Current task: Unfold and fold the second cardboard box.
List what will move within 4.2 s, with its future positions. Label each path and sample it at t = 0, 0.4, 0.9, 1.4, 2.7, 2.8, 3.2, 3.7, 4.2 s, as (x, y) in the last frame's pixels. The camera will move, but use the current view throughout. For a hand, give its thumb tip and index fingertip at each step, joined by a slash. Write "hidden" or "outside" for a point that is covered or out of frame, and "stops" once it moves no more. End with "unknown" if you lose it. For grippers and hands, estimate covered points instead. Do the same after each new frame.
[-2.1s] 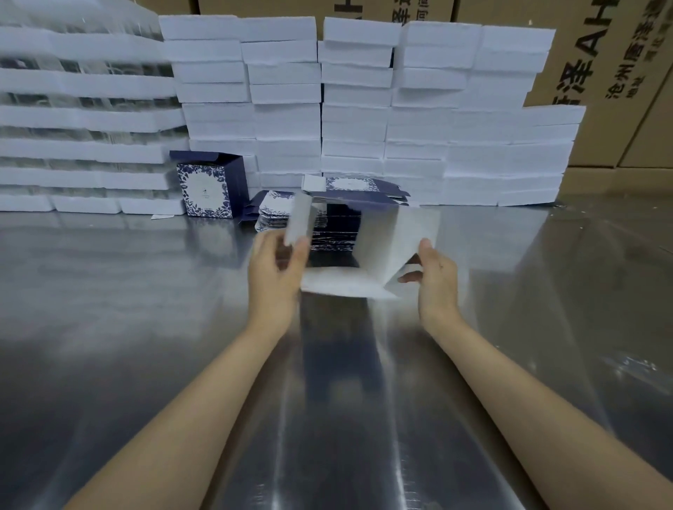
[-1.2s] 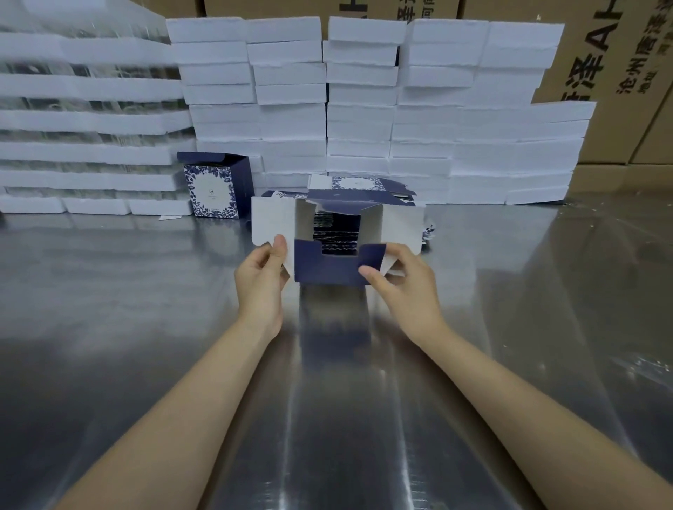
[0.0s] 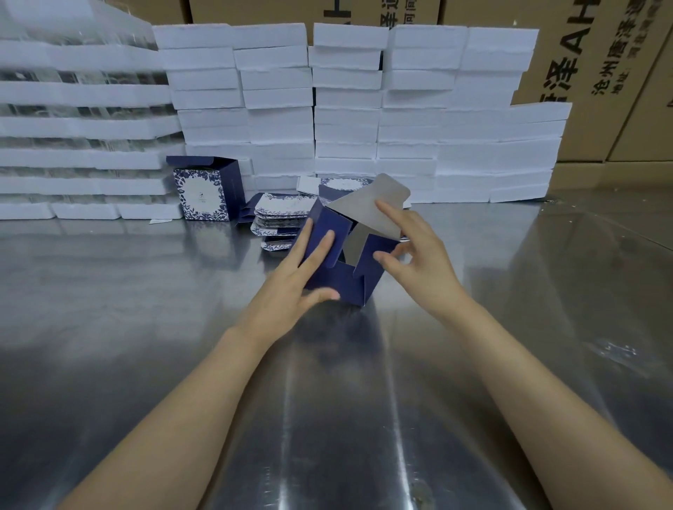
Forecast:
navy floral cardboard box: (350, 248) (349, 252) (362, 253) (371, 257) (323, 229) (332, 263) (338, 260) (339, 249) (338, 244)
left hand: (335, 287)/(324, 224) (308, 287)/(328, 232) (347, 295)/(334, 224) (353, 302)/(345, 236) (265, 233)/(279, 232) (253, 237)/(282, 252) (281, 236)/(305, 234) (300, 248)/(300, 251) (266, 238)/(260, 239)
right hand: (380, 253)/(376, 203) (402, 244)/(397, 192) (372, 256)/(384, 212) (379, 253)/(388, 208) (362, 270)/(376, 214) (365, 290)/(365, 240) (377, 268)/(376, 228) (372, 247)/(367, 251) (403, 237)/(386, 250)

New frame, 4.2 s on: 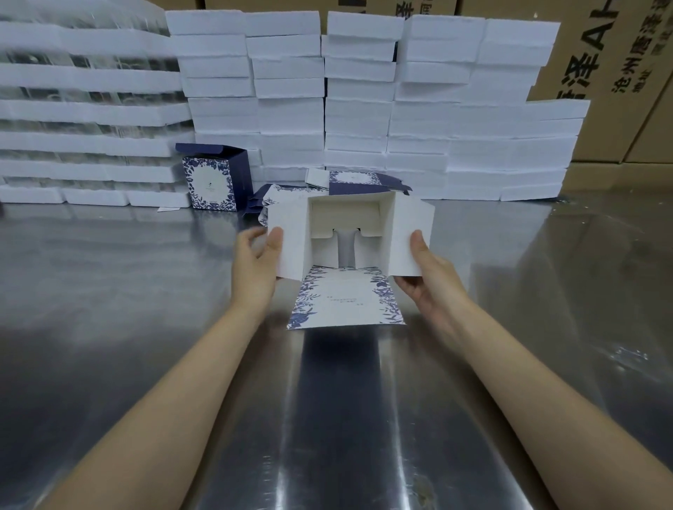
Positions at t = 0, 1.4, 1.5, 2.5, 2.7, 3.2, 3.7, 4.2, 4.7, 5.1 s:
navy floral cardboard box: (346, 238) (353, 258) (351, 254) (332, 263) (340, 268) (319, 287) (335, 270) (329, 277) (333, 280) (336, 291)
left hand: (275, 228)/(268, 230) (301, 280)/(324, 236) (298, 275)/(317, 225) (263, 240)/(266, 233) (263, 234)/(284, 243) (205, 207)/(221, 200) (267, 189)/(302, 203) (274, 228)/(287, 184) (291, 205)/(277, 255) (286, 227)/(282, 257)
right hand: (413, 232)/(395, 245) (320, 239)/(316, 246) (318, 221)/(302, 226) (416, 230)/(414, 218) (386, 236)/(369, 216) (383, 225)/(377, 251) (361, 233)/(384, 227) (330, 262)/(358, 251) (351, 247)/(343, 228) (367, 244)/(345, 224)

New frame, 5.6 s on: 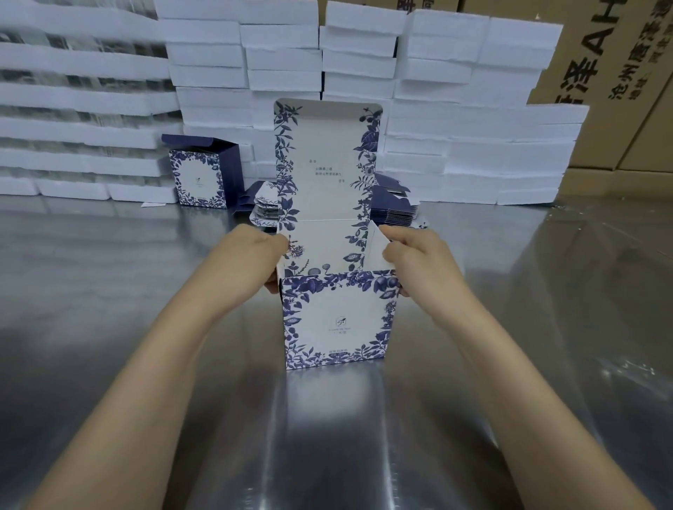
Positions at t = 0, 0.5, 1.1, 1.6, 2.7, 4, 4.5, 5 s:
navy floral cardboard box: (336, 305) (333, 294) (337, 294) (346, 277) (342, 283) (357, 277) (326, 241) (337, 241)
left hand: (280, 238)/(266, 269) (186, 195)/(244, 223) (302, 243)/(337, 223) (317, 240)/(275, 189) (334, 219)/(339, 209) (335, 241)/(321, 240) (314, 233)/(317, 241) (303, 211)/(292, 194)
right hand: (394, 251)/(381, 250) (427, 233)/(400, 243) (374, 245)/(387, 200) (390, 230)/(374, 220) (364, 215)/(362, 211) (388, 215)/(395, 195) (341, 262)/(389, 192) (344, 247)/(369, 208)

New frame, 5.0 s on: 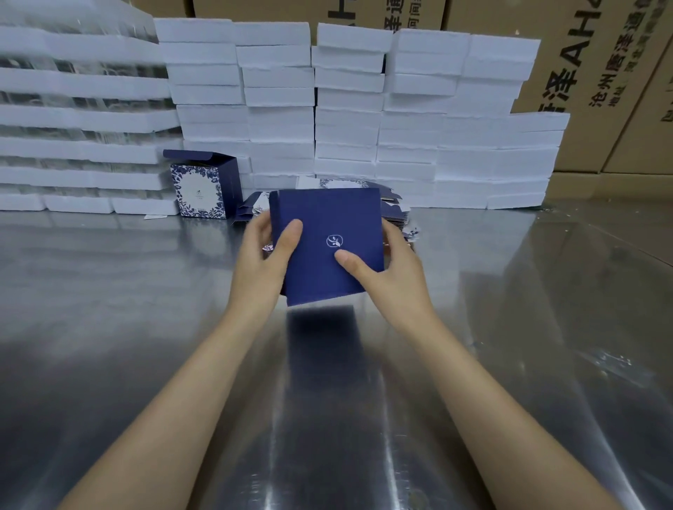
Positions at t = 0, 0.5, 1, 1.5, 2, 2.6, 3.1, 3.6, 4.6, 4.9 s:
navy floral cardboard box: (330, 247) (331, 255) (332, 255) (319, 253) (323, 256) (338, 279) (320, 272) stops
left hand: (297, 220)/(287, 204) (313, 240)/(306, 217) (323, 245)/(308, 210) (274, 218)/(287, 200) (294, 231)/(292, 213) (310, 227)/(316, 248) (272, 216)/(297, 236) (310, 238)/(311, 241) (317, 242)/(314, 246) (289, 232)/(286, 205)
right hand: (336, 252)/(358, 215) (348, 246)/(371, 206) (352, 247)/(370, 211) (344, 237)/(375, 203) (349, 235)/(375, 200) (387, 225)/(391, 201) (342, 261)/(343, 241) (343, 257)/(329, 242) (330, 245)/(330, 247) (345, 244)/(342, 246)

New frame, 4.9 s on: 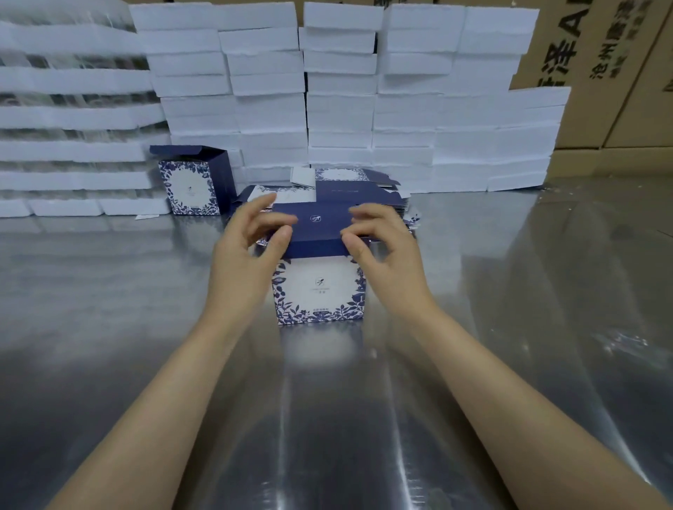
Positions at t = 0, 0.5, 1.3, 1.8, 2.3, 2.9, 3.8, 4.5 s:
navy floral cardboard box: (320, 265) (311, 265) (335, 269) (336, 279) (325, 281) (339, 283) (345, 269) (304, 263)
left hand: (286, 225)/(281, 197) (263, 216)/(248, 202) (304, 234)/(289, 198) (305, 239)/(293, 193) (276, 219)/(300, 202) (341, 264)/(297, 218) (348, 251)/(292, 206) (267, 235)/(250, 210)
right hand: (346, 235)/(343, 238) (328, 242)/(333, 240) (390, 215)/(385, 239) (349, 216)/(324, 249) (319, 216)/(315, 257) (301, 211)/(317, 249) (381, 195)/(364, 218) (346, 243)/(345, 184)

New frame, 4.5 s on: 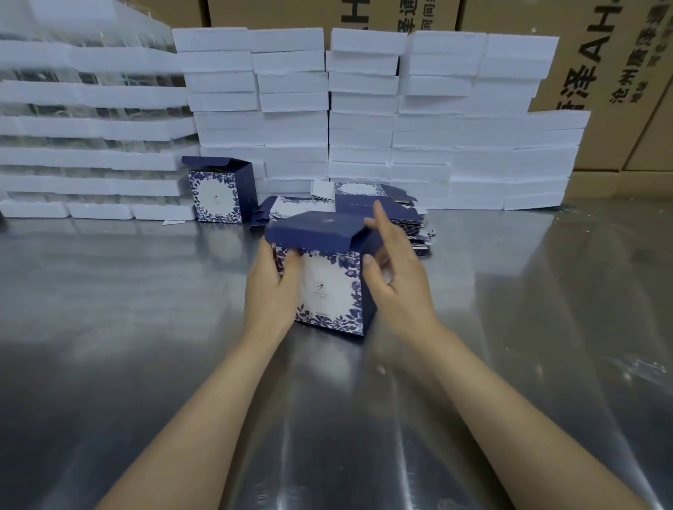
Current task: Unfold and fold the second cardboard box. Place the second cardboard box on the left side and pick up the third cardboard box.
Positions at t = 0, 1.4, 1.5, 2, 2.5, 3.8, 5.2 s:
navy floral cardboard box: (326, 273) (351, 286) (357, 284) (276, 252) (207, 215) (212, 202) (212, 202)
flat navy floral cardboard box: (341, 201) (341, 201) (341, 201) (341, 201) (341, 201) (341, 201) (381, 145)
left hand: (292, 246)/(276, 221) (326, 230)/(333, 230) (340, 241)/(346, 245) (294, 263)/(261, 229) (239, 233)/(202, 195) (263, 230)/(252, 205) (303, 257)/(310, 247)
right hand: (367, 257)/(369, 202) (390, 225)/(394, 210) (400, 233)/(397, 216) (316, 295)/(301, 260) (323, 273)/(312, 281) (324, 269)/(317, 277) (440, 171)/(445, 165)

